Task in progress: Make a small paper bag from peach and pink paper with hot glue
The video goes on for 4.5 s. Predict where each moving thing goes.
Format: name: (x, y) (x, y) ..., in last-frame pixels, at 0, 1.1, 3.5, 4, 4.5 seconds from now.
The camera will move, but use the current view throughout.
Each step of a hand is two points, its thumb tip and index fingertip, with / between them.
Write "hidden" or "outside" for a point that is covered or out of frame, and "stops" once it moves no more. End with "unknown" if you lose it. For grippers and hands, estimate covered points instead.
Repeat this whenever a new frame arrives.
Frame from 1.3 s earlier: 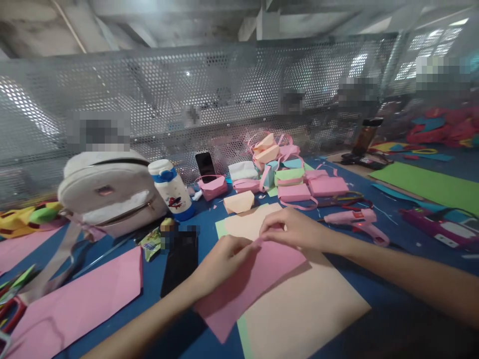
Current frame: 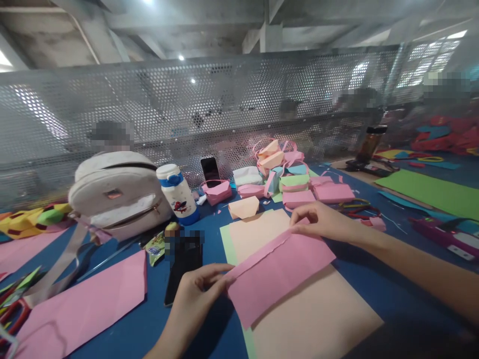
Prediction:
pink paper sheet with a narrow folded edge: (280, 273) (273, 291) (286, 289) (276, 280) (312, 312)
left hand: (236, 275)/(237, 274) (242, 280)/(236, 294) (248, 268)/(254, 293) (245, 272)/(252, 257) (257, 268)/(274, 276)
right hand: (287, 230)/(293, 232) (275, 253)/(272, 257) (331, 245)/(319, 238) unknown

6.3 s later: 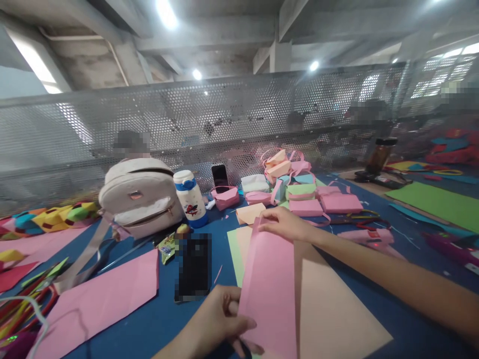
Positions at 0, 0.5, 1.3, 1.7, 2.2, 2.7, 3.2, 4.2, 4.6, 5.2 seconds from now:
pink paper sheet with a narrow folded edge: (269, 284) (281, 306) (265, 285) (260, 284) (262, 282) (262, 279) (263, 283) (262, 286) (263, 289) (263, 291)
left hand: (269, 332)/(266, 327) (252, 257)/(247, 266) (246, 258)/(247, 270) (245, 252)/(239, 265) (250, 254)/(241, 271) (250, 254)/(242, 269) (248, 255)/(243, 270) (247, 256)/(243, 270) stops
right hand: (258, 228)/(268, 230) (249, 261)/(258, 267) (248, 255)/(250, 265) (250, 249)/(255, 253) (251, 253)/(258, 258) (251, 254)/(258, 257) (252, 257)/(258, 259) (251, 257)/(256, 260) stops

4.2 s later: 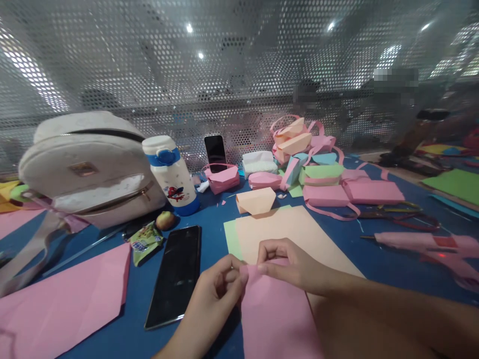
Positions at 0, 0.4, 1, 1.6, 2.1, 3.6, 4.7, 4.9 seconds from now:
pink paper sheet with a narrow folded edge: (278, 321) (278, 324) (279, 329) (273, 330) (277, 327) (277, 314) (281, 307) (279, 304)
left hand: (253, 269)/(246, 285) (250, 269)/(244, 285) (250, 270)/(244, 286) (250, 270)/(240, 281) (252, 271)/(242, 280) (246, 263)/(235, 271) (254, 272)/(240, 275) (251, 270)/(237, 276)
right hand: (258, 270)/(266, 273) (256, 271)/(263, 274) (256, 272)/(263, 274) (250, 271)/(254, 275) (253, 269)/(257, 270) (258, 256)/(271, 259) (260, 253)/(260, 250) (259, 262)/(257, 252)

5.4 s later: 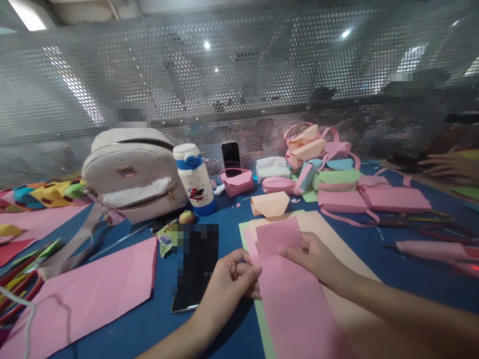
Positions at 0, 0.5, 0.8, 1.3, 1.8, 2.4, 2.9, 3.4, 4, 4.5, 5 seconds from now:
pink paper sheet with a narrow folded edge: (295, 297) (293, 298) (294, 296) (296, 297) (295, 299) (294, 294) (291, 285) (293, 303) (292, 297) (290, 295) (287, 292)
right hand: (275, 252)/(277, 255) (275, 261)/(276, 257) (274, 259)/(283, 261) (275, 257)/(283, 260) (274, 262)/(275, 255) (273, 260)/(282, 256) (282, 238)/(275, 226) (240, 168)/(225, 161) (238, 162)/(238, 154) (235, 161)/(238, 157) unknown

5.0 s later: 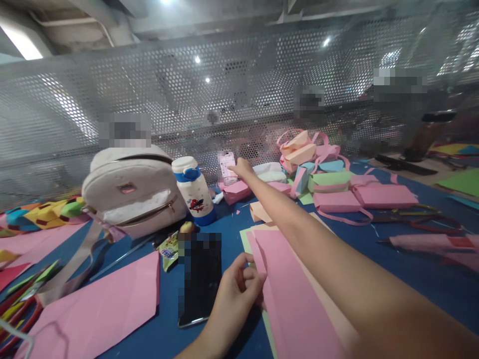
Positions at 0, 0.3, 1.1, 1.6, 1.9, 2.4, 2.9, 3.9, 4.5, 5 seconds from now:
pink paper sheet with a narrow folded edge: (292, 295) (294, 298) (303, 313) (295, 288) (303, 292) (306, 298) (306, 294) (304, 301) stops
left hand: (271, 269)/(261, 270) (270, 269)/(261, 270) (278, 280)/(268, 285) (271, 270)/(264, 271) (280, 277)/(267, 276) (286, 294)/(279, 304) (289, 295)/(283, 300) (289, 298)/(284, 308) (290, 301)/(282, 312) (293, 302)/(284, 306)

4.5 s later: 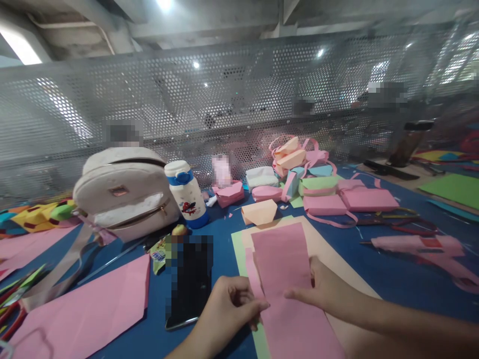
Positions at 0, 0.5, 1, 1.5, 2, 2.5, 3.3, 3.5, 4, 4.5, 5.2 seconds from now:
pink paper sheet with a narrow folded edge: (290, 301) (289, 300) (290, 297) (289, 289) (289, 284) (289, 283) (291, 283) (290, 282) (285, 287) (281, 302) (284, 298)
left hand: (274, 301)/(266, 313) (277, 303)/(270, 307) (278, 299)/(268, 304) (282, 302)/(262, 306) (278, 297)/(263, 298) (278, 298)/(261, 304) (273, 290)/(259, 292) (274, 289)/(261, 292) (257, 269)/(264, 272) (260, 278)/(264, 269) (268, 293)/(258, 274)
right hand: (281, 294)/(291, 277) (281, 287)/(286, 272) (281, 288)/(280, 271) (279, 278)/(277, 269) (279, 273)/(274, 266) (280, 288)/(274, 273) (280, 283)/(274, 269) (280, 282)/(275, 267) (291, 252)/(287, 241) (294, 265)/(282, 255) (291, 257)/(287, 264)

